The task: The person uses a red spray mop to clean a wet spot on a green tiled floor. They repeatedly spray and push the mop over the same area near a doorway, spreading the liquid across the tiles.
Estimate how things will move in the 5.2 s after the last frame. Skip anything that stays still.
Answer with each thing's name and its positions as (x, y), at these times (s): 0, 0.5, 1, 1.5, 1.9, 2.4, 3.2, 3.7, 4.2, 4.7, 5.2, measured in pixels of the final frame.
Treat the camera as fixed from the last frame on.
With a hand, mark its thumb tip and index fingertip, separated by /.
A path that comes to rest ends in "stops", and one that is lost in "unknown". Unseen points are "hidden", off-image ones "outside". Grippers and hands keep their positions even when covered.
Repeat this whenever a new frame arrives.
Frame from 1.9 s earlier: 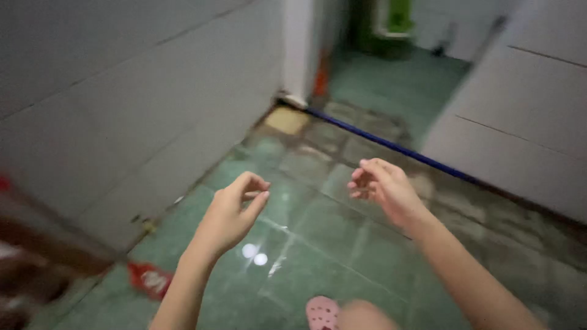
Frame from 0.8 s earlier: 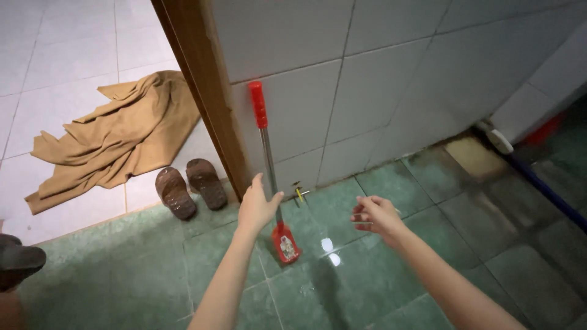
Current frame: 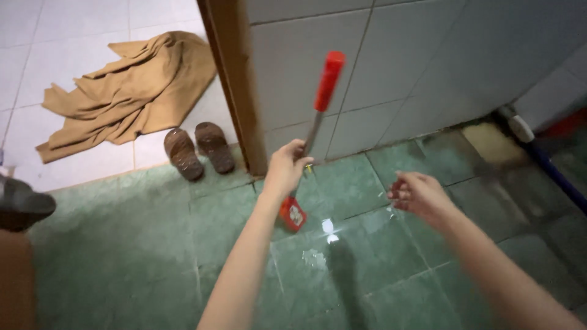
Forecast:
red mop brush with metal shaft: (307, 147) (337, 298) outside outside outside outside (279, 329) outside outside (274, 307) (254, 327)
left hand: (313, 159)/(310, 150) (322, 215)/(326, 215) (316, 275)/(312, 273) (245, 310)/(244, 294) outside/(184, 320) outside outside outside outside outside (200, 315)/(208, 309)
right hand: (397, 174)/(397, 184) (368, 216)/(352, 263) outside (357, 325)/outside (359, 321)/outside outside (327, 319)/outside outside (335, 324)/outside (321, 295)/(331, 313) (299, 310)/(311, 327)

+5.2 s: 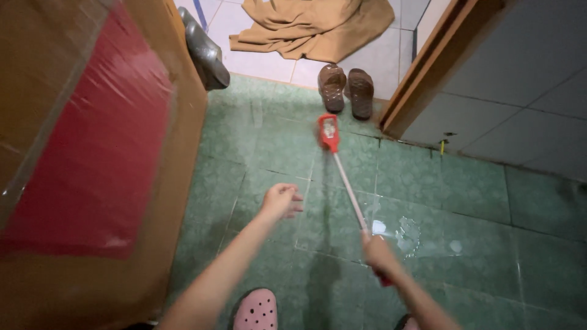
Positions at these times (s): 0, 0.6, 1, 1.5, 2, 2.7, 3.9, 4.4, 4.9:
red mop brush with metal shaft: (353, 200) (307, 210) (325, 207) (317, 200) (313, 203) (328, 216) (394, 243) (390, 247) (400, 262)
left hand: (292, 189)/(297, 189) (301, 219)/(302, 223) (301, 213)/(300, 224) (287, 205)/(290, 215) (294, 214)/(292, 222) (302, 215)/(302, 228) (297, 220)/(301, 227) (306, 226)/(298, 239) (312, 222)/(309, 233)
right hand: (363, 231)/(365, 250) (320, 245)/(327, 260) (326, 242)/(322, 263) (317, 233)/(319, 251) (325, 241)/(326, 261) (363, 254)/(372, 267) (434, 281)/(449, 298) (447, 290)/(463, 306) (463, 308)/(469, 324)

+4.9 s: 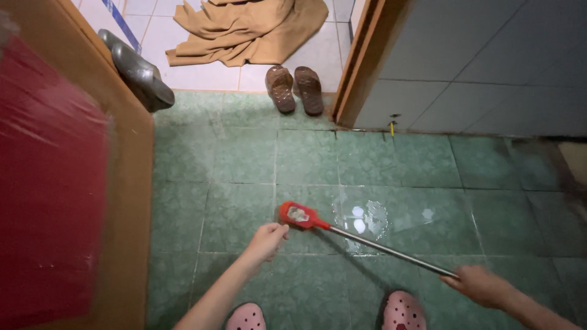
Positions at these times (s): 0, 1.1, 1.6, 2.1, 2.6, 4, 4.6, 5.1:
red mop brush with metal shaft: (381, 248) (408, 225) (393, 216) (370, 216) (393, 205) (381, 206) (382, 216) (387, 215)
left hand: (286, 226)/(285, 238) (290, 232)/(291, 237) (290, 234)/(292, 240) (293, 224)/(289, 242) (286, 228)/(285, 243) (286, 235)/(286, 240) (286, 233)/(285, 236) (301, 233)/(300, 238)
right hand: (443, 280)/(451, 294) (437, 264)/(450, 282) (420, 253)/(429, 271) (391, 251)/(399, 273) (407, 242)/(421, 259) (400, 242)/(402, 255) (407, 256)/(411, 276) (414, 258)/(418, 276)

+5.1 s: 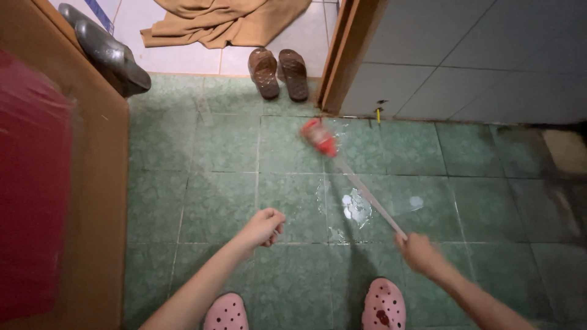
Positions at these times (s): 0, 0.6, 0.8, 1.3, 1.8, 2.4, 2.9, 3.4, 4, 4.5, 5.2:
red mop brush with metal shaft: (370, 196) (361, 234) (393, 203) (389, 181) (397, 194) (363, 210) (341, 222) (322, 219) (313, 197) (276, 196) (250, 194)
left hand: (282, 218)/(282, 223) (287, 218)/(285, 225) (287, 220)/(286, 226) (281, 219)/(282, 225) (283, 220)/(282, 226) (288, 223)/(286, 230) (287, 221)/(281, 234) (275, 220)/(274, 233) (270, 220)/(272, 234) (278, 214)/(280, 226) (259, 204)/(261, 211)
right hand: (396, 237)/(400, 254) (407, 264)/(421, 279) (414, 240)/(426, 262) (406, 216)/(418, 238) (411, 231)/(421, 251) (393, 250)/(403, 268) (382, 263)/(398, 276) (365, 255)/(382, 267) (356, 224)/(368, 236) (307, 232)/(314, 247) (271, 233)/(282, 246)

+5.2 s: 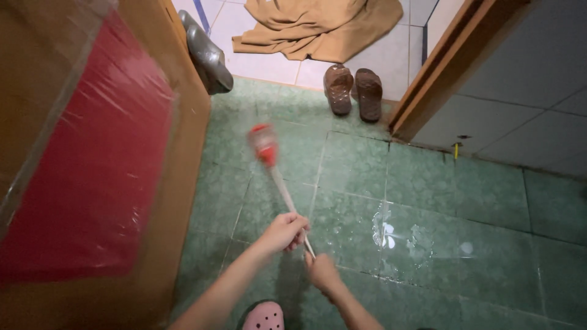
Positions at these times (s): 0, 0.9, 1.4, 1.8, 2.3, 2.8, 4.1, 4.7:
red mop brush with metal shaft: (292, 209) (310, 175) (311, 184) (287, 205) (298, 216) (324, 211) (341, 212) (340, 215)
left hand: (306, 224)/(306, 231) (296, 204)/(300, 211) (281, 199)/(286, 205) (278, 201)/(283, 208) (283, 200)/(287, 207) (279, 203)/(283, 210) (298, 227)/(292, 243) (302, 232)/(298, 241)
right hand: (305, 253)/(313, 269) (319, 214)/(319, 230) (310, 220)/(305, 236) (304, 248)/(307, 264) (307, 262)/(304, 279) (318, 252)/(313, 275) (373, 253)/(381, 268) (345, 257)/(345, 281)

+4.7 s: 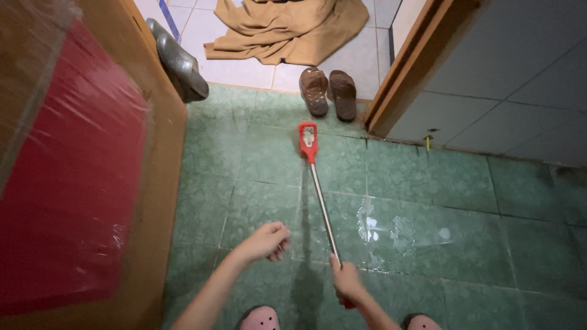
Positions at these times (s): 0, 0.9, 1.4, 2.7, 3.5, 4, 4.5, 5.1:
red mop brush with metal shaft: (325, 213) (364, 212) (366, 205) (360, 203) (269, 215) (298, 210) (315, 216) (354, 207)
left hand: (288, 232)/(285, 241) (265, 218)/(262, 235) (265, 223)/(263, 238) (258, 223)/(256, 238) (266, 229)/(261, 242) (263, 226)/(260, 238) (267, 227)/(264, 239) (266, 222)/(260, 235)
right hand: (333, 254)/(334, 277) (391, 255)/(394, 274) (376, 244)/(378, 268) (395, 242)/(409, 261) (305, 248)/(319, 260) (343, 241)/(352, 257) (359, 254)/(372, 270) (370, 252)/(380, 277)

